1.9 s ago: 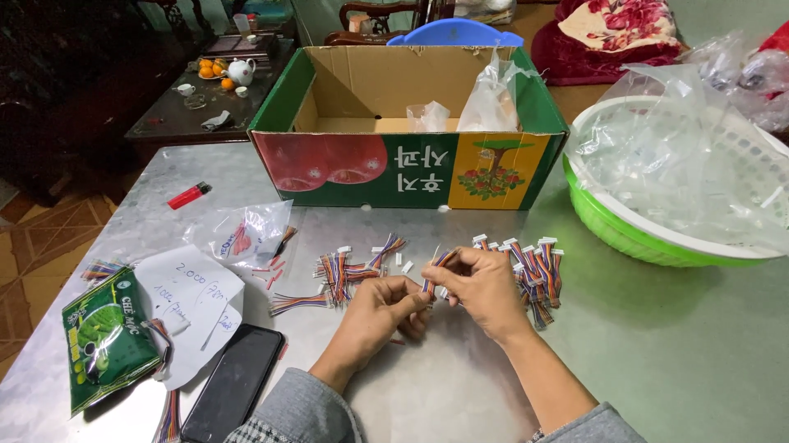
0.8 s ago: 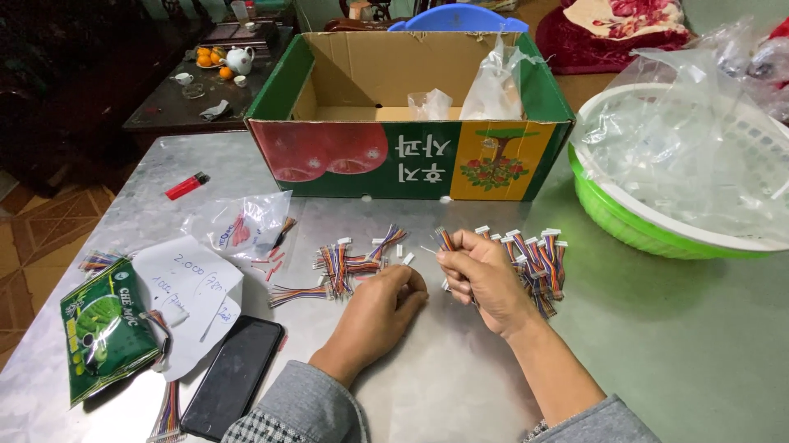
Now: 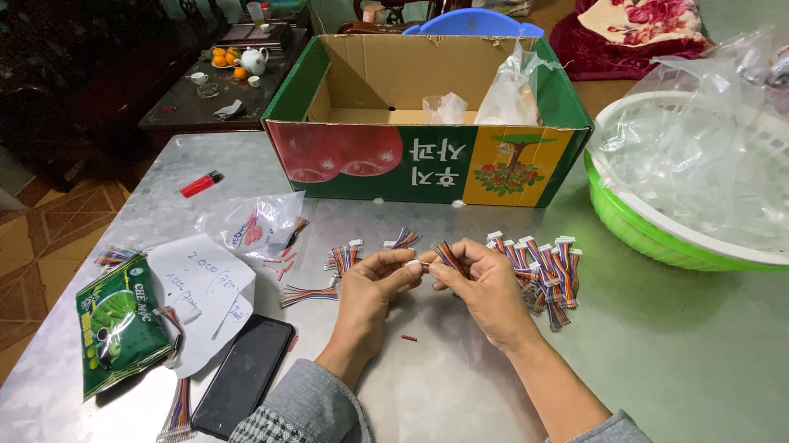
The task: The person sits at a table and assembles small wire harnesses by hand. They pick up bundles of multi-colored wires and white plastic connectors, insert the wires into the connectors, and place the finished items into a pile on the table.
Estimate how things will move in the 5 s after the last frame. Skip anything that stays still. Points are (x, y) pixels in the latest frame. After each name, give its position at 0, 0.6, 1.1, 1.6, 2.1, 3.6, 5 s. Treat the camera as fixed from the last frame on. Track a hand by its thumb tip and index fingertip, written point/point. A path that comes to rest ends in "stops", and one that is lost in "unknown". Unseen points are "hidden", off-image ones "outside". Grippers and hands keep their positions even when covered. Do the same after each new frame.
left hand: (424, 269)/(414, 256) (419, 267)/(410, 260) (416, 260)/(416, 255) (414, 262)/(420, 253) (417, 266)/(423, 260) (425, 275)/(431, 252) (424, 262)/(427, 260)
right hand: (427, 267)/(431, 264) (425, 264)/(427, 263) (437, 262)/(437, 260) (426, 272)/(429, 270) (422, 285)/(425, 279) (436, 278)/(438, 274) (426, 276)/(430, 275)

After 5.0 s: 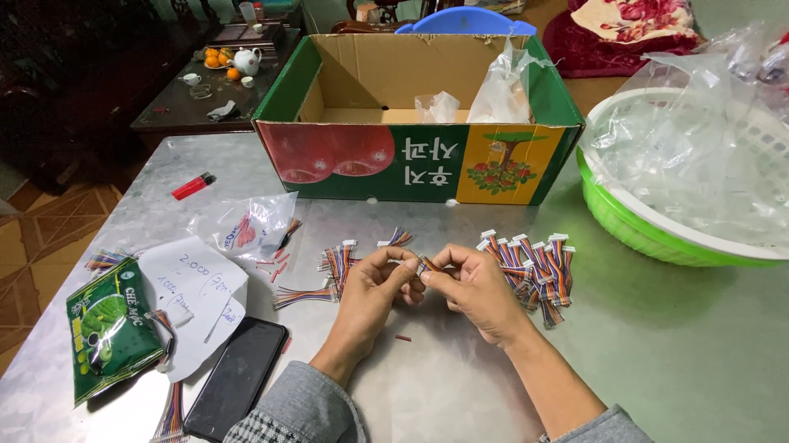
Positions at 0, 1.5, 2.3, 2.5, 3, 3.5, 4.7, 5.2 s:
left hand: (416, 261)/(420, 259) (416, 264)/(421, 259) (421, 276)/(426, 253) (421, 277)/(427, 254) (415, 269)/(422, 258) (417, 262)/(424, 261) (418, 275)/(429, 256) (415, 276)/(426, 257)

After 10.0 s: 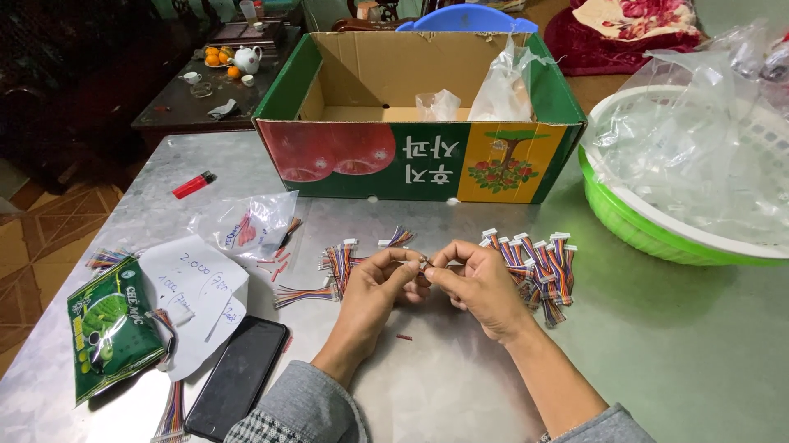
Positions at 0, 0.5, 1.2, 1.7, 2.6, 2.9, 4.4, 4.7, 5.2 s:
multi-colored wire bundle: (433, 265) (435, 262) (436, 262) (433, 270) (430, 275) (463, 270) hidden (466, 290) (466, 290)
white plastic connector: (423, 262) (423, 268) (420, 264) (421, 265) (425, 269) (448, 264) hidden hidden hidden
multi-colored wire bundle: (398, 237) (398, 237) (398, 237) (398, 237) (398, 237) (398, 237) (445, 248) (446, 251) (435, 254)
left hand: (418, 265)/(423, 258) (417, 261)/(422, 260) (417, 272)/(426, 254) (418, 274)/(427, 257) (421, 274)/(431, 258) (356, 252)/(360, 229) (428, 276)/(426, 286) (436, 276)/(433, 287) (431, 280)/(431, 286)
right hand: (423, 275)/(431, 274) (426, 271)/(436, 272) (427, 273)/(439, 273) (429, 270)/(439, 272) (423, 279)/(434, 274) (460, 273)/(460, 270) (424, 269)/(430, 274) (441, 249)/(453, 274) (423, 273)/(432, 276)

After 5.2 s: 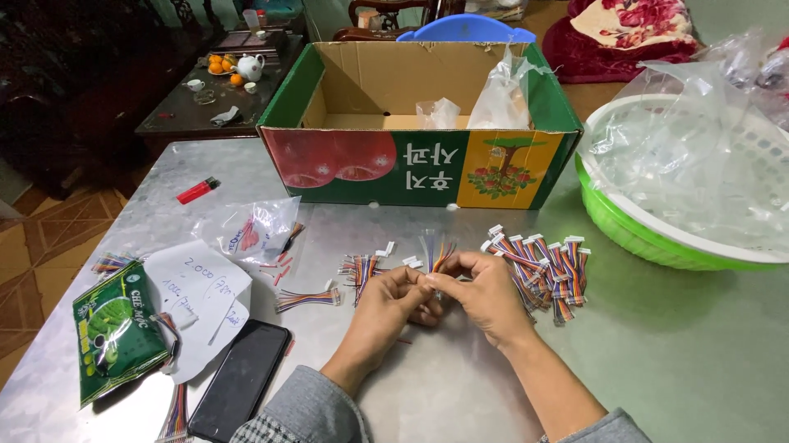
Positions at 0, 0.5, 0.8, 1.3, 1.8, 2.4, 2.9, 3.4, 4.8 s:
multi-colored wire bundle: (435, 258) (441, 264) (442, 274) (439, 270) (442, 277) (444, 284) (440, 275) (434, 261) (462, 250)
left hand: (431, 285)/(431, 290) (434, 290)/(428, 302) (434, 311)/(432, 315) (441, 299)/(435, 311) (441, 300)/(439, 313) (442, 315)/(434, 328) (439, 291)/(430, 307) (432, 282)/(428, 299) (426, 298)/(425, 285)
right hand: (424, 277)/(433, 280) (428, 274)/(433, 281) (432, 287)/(435, 289) (432, 283)/(435, 289) (431, 278)/(442, 291) (434, 293)/(437, 297) (435, 261)/(441, 264) (474, 230)/(444, 249) (457, 261)/(457, 256)

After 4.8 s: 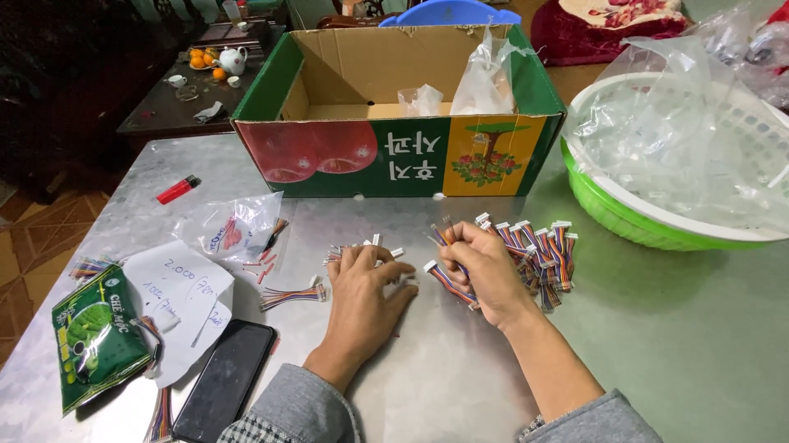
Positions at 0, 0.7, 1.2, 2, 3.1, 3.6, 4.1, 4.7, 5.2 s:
multi-colored wire bundle: (446, 240) (441, 248) (434, 255) (431, 262) (432, 252) (432, 250) (430, 254) (435, 254) (436, 254)
left hand: (413, 290)/(412, 276) (405, 264)/(414, 257) (396, 258)/(401, 244) (406, 264)/(412, 254) (407, 258)/(412, 256) (408, 270)/(413, 250) (409, 260)/(413, 255) (412, 274)/(415, 250) (413, 274)/(417, 250)
right hand: (442, 251)/(442, 246) (428, 260)/(430, 255) (410, 269)/(414, 262) (414, 278)/(419, 272) (412, 266)/(417, 261) (415, 263)/(419, 262) (411, 270)/(418, 264) (420, 275)/(427, 268) (422, 277)/(427, 271)

